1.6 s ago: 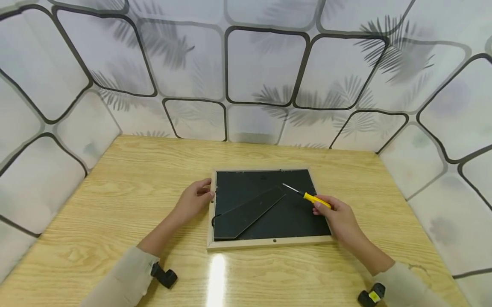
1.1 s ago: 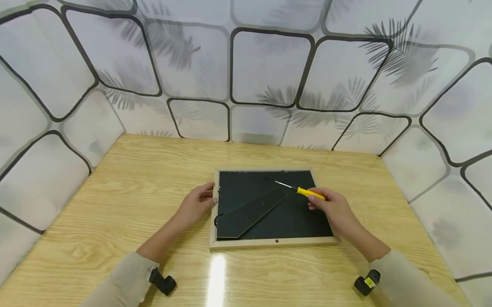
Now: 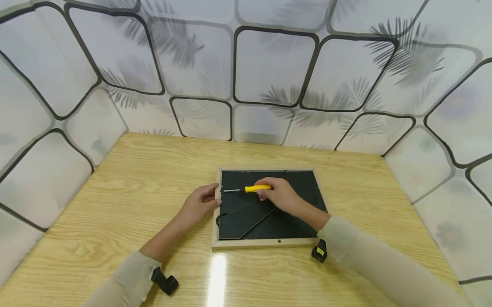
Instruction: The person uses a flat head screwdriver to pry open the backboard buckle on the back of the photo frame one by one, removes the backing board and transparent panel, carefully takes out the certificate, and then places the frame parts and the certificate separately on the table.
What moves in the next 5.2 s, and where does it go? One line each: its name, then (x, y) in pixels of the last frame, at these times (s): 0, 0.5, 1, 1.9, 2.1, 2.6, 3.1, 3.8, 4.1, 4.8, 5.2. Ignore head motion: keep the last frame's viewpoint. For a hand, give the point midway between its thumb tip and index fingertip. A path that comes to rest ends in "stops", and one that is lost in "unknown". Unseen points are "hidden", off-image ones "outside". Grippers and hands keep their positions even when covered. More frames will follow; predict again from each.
yellow-handled screwdriver: (249, 189) (248, 189) (247, 189) (244, 188) (244, 188) (241, 184) (239, 181) (231, 175) (226, 173) (222, 172) (235, 178)
right hand: (256, 189) (255, 189) (253, 189) (251, 188) (251, 188) (247, 182) (242, 178) (232, 172) (226, 171) (222, 170) (238, 176)

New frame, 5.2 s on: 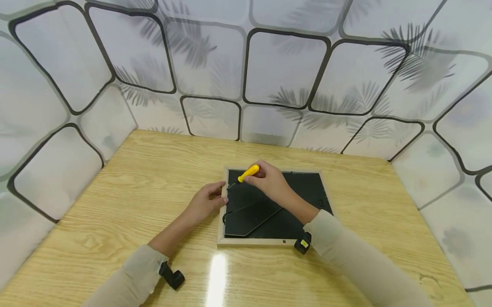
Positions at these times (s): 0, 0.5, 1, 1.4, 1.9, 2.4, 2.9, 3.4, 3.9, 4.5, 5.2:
yellow-handled screwdriver: (243, 177) (249, 186) (259, 184) (305, 177) (312, 181) (315, 197) (323, 179) (324, 175) (332, 192) (331, 191) (320, 191)
left hand: (226, 189) (226, 190) (227, 190) (226, 190) (225, 185) (233, 169) (221, 183) (215, 198) (217, 177) (216, 177) (231, 195)
right hand: (245, 175) (254, 187) (266, 186) (308, 179) (317, 185) (320, 201) (327, 184) (328, 179) (335, 196) (334, 197) (324, 196)

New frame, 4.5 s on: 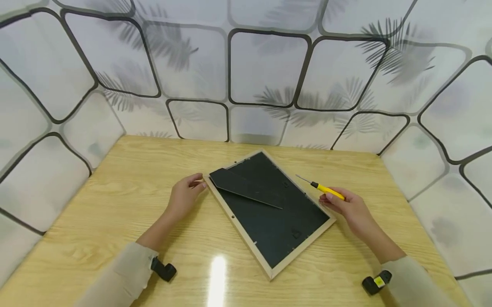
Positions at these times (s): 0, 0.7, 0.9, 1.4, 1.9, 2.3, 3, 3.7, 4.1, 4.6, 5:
yellow-handled screwdriver: (321, 188) (310, 188) (309, 191) (302, 199) (298, 207) (297, 207) (261, 215) (249, 218) (248, 218) (247, 217) (244, 213)
wooden photo frame: (268, 208) (267, 208) (267, 207) (262, 202) (260, 201) stops
black backing board with stand: (268, 206) (267, 206) (267, 205) (262, 200) (260, 199) stops
left hand: (205, 179) (220, 196) (220, 191) (217, 180) (220, 175) (219, 183) (218, 201) stops
right hand: (323, 193) (313, 193) (312, 196) (306, 204) (302, 211) (301, 212) (268, 218) (255, 221) (254, 221) (252, 220) (249, 216)

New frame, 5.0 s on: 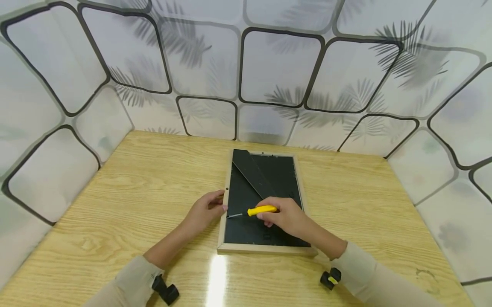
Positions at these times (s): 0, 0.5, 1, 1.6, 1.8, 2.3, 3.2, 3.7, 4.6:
yellow-handled screwdriver: (252, 211) (240, 203) (230, 199) (243, 204) (247, 205) (252, 212) (260, 212) (285, 204) (374, 211)
right hand: (257, 214) (241, 206) (230, 205) (244, 204) (250, 205) (260, 211) (268, 214) (293, 207) (377, 216)

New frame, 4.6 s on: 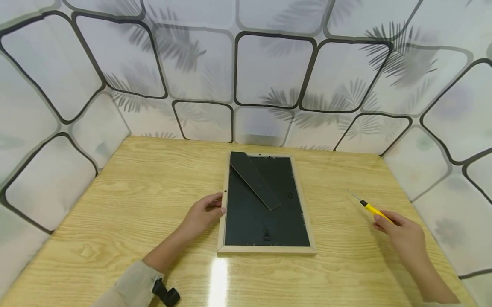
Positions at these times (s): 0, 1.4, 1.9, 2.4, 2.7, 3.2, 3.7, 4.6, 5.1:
yellow-handled screwdriver: (370, 208) (385, 217) stops
left hand: (225, 201) (225, 201) (225, 201) (224, 201) (224, 197) (225, 197) (227, 213) (208, 168) (198, 188)
right hand: (374, 213) (388, 223) (389, 221) (338, 211) (310, 218) (309, 218) (312, 206) (324, 219) (322, 204)

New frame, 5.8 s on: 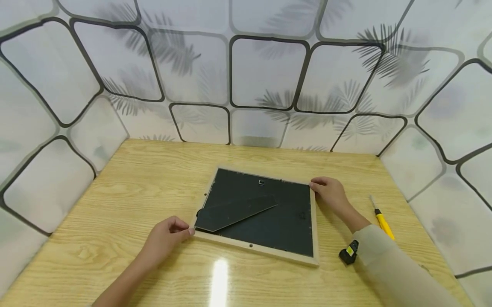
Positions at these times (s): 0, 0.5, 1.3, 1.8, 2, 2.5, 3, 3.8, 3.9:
left hand: (193, 230) (196, 215) (207, 189) stops
right hand: (310, 181) (308, 179) (270, 199) (267, 200) (267, 200) (267, 199) (271, 196) (308, 191) (309, 192)

